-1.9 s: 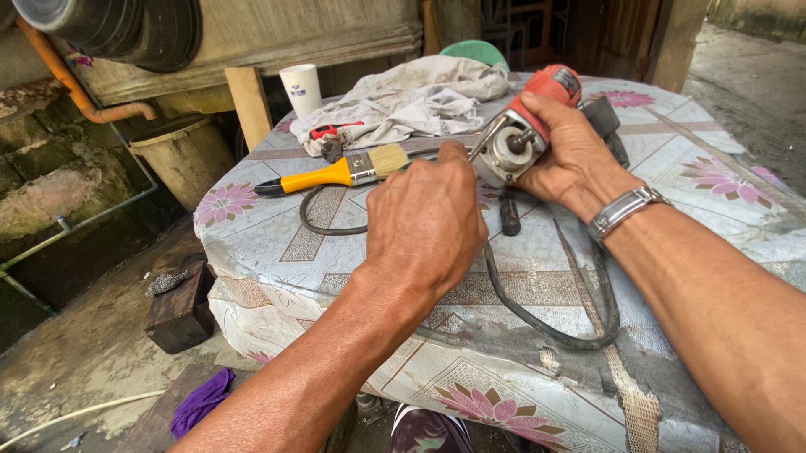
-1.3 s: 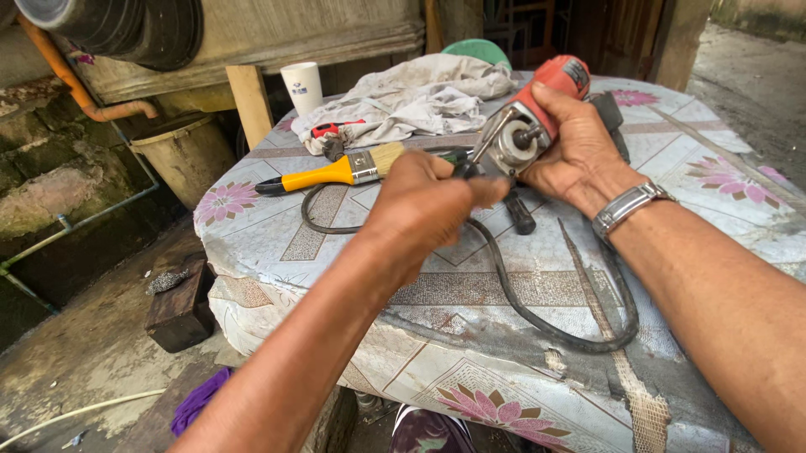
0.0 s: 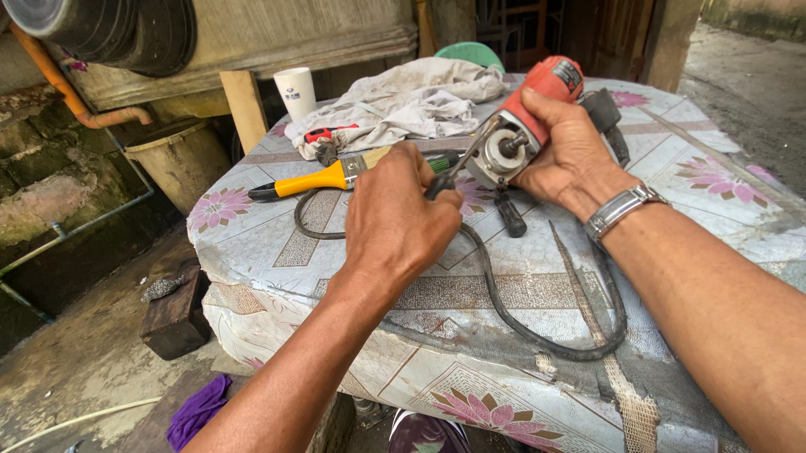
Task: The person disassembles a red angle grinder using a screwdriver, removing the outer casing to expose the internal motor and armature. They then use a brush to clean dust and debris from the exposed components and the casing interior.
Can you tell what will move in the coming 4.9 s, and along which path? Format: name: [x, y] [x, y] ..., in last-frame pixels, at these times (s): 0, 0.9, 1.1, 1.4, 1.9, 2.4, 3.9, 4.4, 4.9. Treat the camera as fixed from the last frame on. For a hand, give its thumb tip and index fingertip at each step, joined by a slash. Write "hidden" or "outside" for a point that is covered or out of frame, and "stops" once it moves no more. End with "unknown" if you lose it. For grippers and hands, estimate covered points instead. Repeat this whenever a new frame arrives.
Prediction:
red angle grinder: [531, 116] [534, 117] [531, 117] [532, 118] [530, 123] [530, 123] [528, 122] [530, 96] [537, 97]
yellow and black screwdriver: [446, 180] [446, 180] [448, 182] [445, 179] [447, 186] [445, 187] [434, 113] [438, 154] [419, 156]
left hand: [455, 190]/[426, 191] [469, 185]/[428, 191] [448, 163]/[448, 216] [457, 182]/[431, 213] [446, 168]/[446, 216] [439, 170]/[440, 219] [447, 137]/[437, 154] [447, 176]/[430, 175] [444, 156]/[420, 174]
right hand: [525, 87]/[517, 94] [527, 92]/[516, 99] [526, 94]/[516, 102] [526, 92]/[514, 102] [523, 98]/[513, 107] [523, 100]/[515, 109] [529, 96]/[510, 104] [563, 86]/[518, 105] [570, 75]/[520, 101]

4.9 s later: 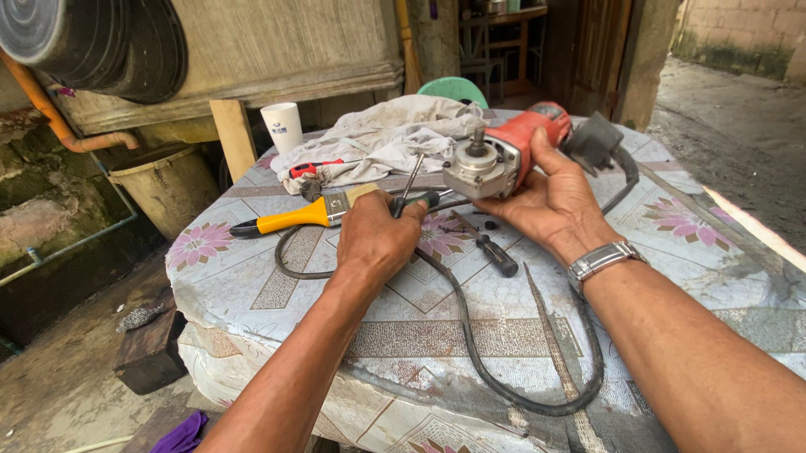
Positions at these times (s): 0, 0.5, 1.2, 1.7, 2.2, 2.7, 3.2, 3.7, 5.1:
red angle grinder: [514, 145] [519, 148] [519, 160] [515, 157] [511, 155] [511, 160] [514, 161] [516, 161] [509, 166]
yellow and black screwdriver: [401, 201] [406, 185] [438, 200] [434, 201] [453, 209] [456, 217] [458, 219] [445, 216] [438, 230]
left hand: [424, 202]/[402, 218] [428, 180]/[410, 180] [444, 211]/[426, 198] [439, 215]/[424, 190] [455, 227]/[439, 218] [460, 237]/[443, 233] [464, 209]/[466, 228] [454, 223]/[434, 226] [462, 231]/[431, 249]
right hand: [543, 127]/[499, 147] [556, 126]/[511, 134] [541, 138]/[510, 146] [539, 129]/[503, 142] [520, 130]/[494, 147] [519, 137]/[498, 150] [531, 136]/[503, 149] [526, 140]/[501, 151] [519, 140]/[497, 149]

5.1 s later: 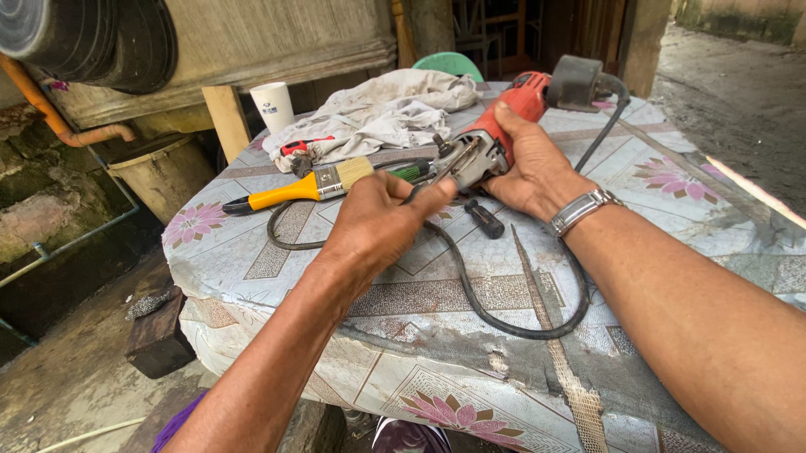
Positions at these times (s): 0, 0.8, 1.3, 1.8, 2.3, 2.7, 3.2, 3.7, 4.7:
red angle grinder: [494, 128] [497, 127] [493, 127] [494, 127] [493, 129] [495, 129] [514, 117] stops
yellow and black screwdriver: [421, 190] [430, 185] [438, 178] [425, 195] [428, 200] [437, 149] [476, 121] [389, 149] hidden
left hand: [444, 190]/[414, 210] [431, 180]/[424, 221] [440, 188]/[416, 233] [456, 197]/[423, 215] [449, 198]/[427, 217] [460, 168]/[447, 172] [474, 145]/[465, 138] [411, 156]/[401, 169] [433, 173]/[398, 152]
right hand: [502, 100]/[481, 111] [504, 103]/[483, 116] [503, 102]/[484, 114] [505, 102]/[486, 112] [505, 102]/[484, 115] [505, 102]/[485, 113] [507, 102]/[490, 110] [525, 94]/[504, 106] [532, 87]/[501, 102]

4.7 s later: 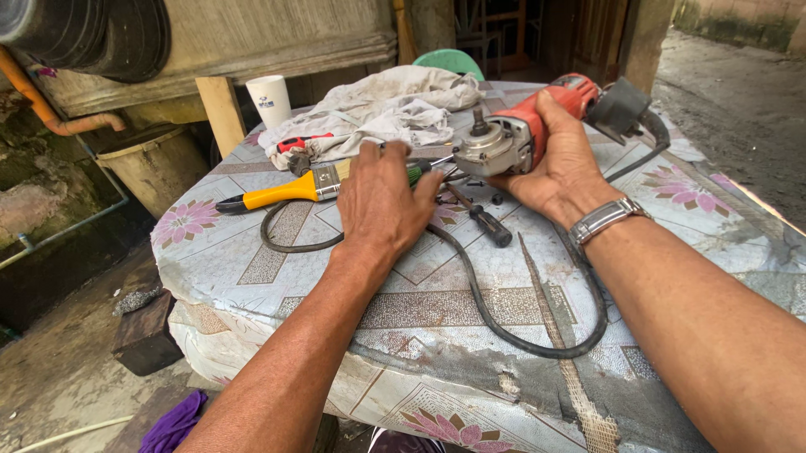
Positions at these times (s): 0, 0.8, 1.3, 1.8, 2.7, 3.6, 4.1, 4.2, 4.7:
red angle grinder: [526, 126] [526, 126] [525, 134] [524, 126] [529, 113] [529, 118] [533, 113] [531, 117] [597, 109]
green-handled screwdriver: [417, 171] [417, 171] [417, 171] [417, 171] [417, 171] [417, 171] [417, 171] [417, 171] [432, 166]
left hand: [441, 179]/[405, 156] [518, 154]/[479, 147] [519, 163]/[478, 151] [514, 182]/[482, 164] [520, 177]/[499, 181] [520, 180]/[503, 176] [519, 182]/[504, 174] [530, 179]/[509, 166] [421, 167]/[405, 155]
right hand: [546, 92]/[512, 107] [541, 87]/[510, 107] [523, 104]/[505, 122] [521, 102]/[509, 117] [516, 90]/[512, 99] [518, 96]/[516, 101] [523, 89]/[519, 97] [523, 89]/[519, 97] [611, 62]/[585, 81]

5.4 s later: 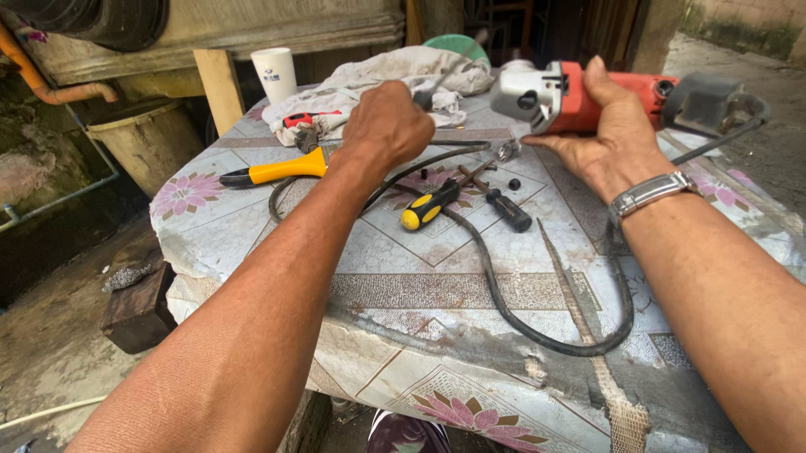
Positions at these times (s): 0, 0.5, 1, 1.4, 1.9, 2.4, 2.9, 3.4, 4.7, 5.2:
red angle grinder: [586, 98] [553, 76] [528, 96] [537, 95] [531, 129] [537, 135] [553, 120] stops
green-handled screwdriver: [423, 99] [463, 107] [454, 129] [441, 117] [438, 121] [432, 113] [384, 169] [392, 169] [402, 175] [434, 151]
left hand: [419, 115]/[414, 118] [489, 22]/[484, 61] [446, 66]/[455, 86] [445, 51]/[453, 70] [459, 57]/[463, 71] [471, 60]/[470, 93] [431, 117]/[434, 141] [430, 151]/[430, 163] [448, 147]/[446, 162] [456, 146]/[449, 156]
right hand: [597, 65]/[582, 75] [567, 44]/[538, 53] [534, 64]/[512, 101] [547, 15]/[557, 50] [501, 67]/[490, 137] [502, 77]/[496, 141] [534, 51]/[518, 114] [537, 54]/[522, 110] [550, 46]/[522, 107] [545, 51]/[526, 109]

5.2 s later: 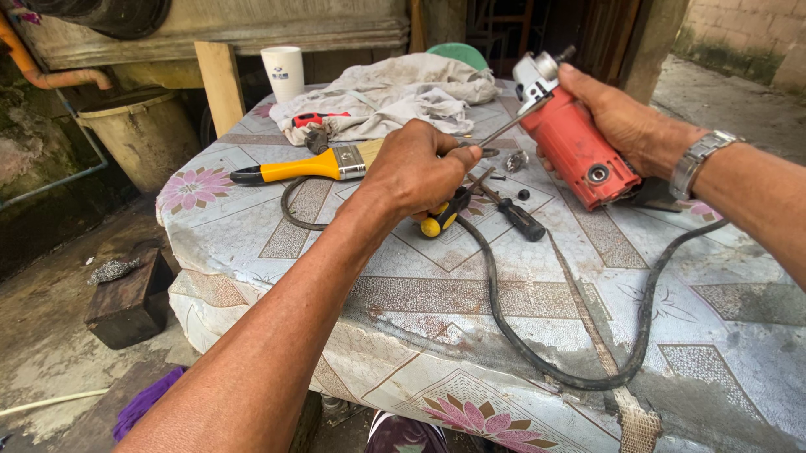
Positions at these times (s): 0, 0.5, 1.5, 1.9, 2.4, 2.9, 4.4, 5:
green-handled screwdriver: [463, 155] [417, 172] [392, 120] [394, 128] [459, 123] [388, 120] [432, 195] [474, 156]
left hand: [478, 152]/[467, 162] [467, 140]/[458, 159] [445, 103]/[426, 134] [448, 115]/[418, 134] [454, 138]/[432, 141] [439, 89]/[419, 126] [475, 151]/[471, 182] [488, 151]/[475, 168]
right hand: [565, 66]/[540, 121] [570, 68]/[542, 121] [558, 78]/[539, 119] [550, 84]/[542, 117] [545, 85]/[541, 122] [525, 111]/[533, 125] [551, 115]/[538, 122] [545, 100]/[535, 126]

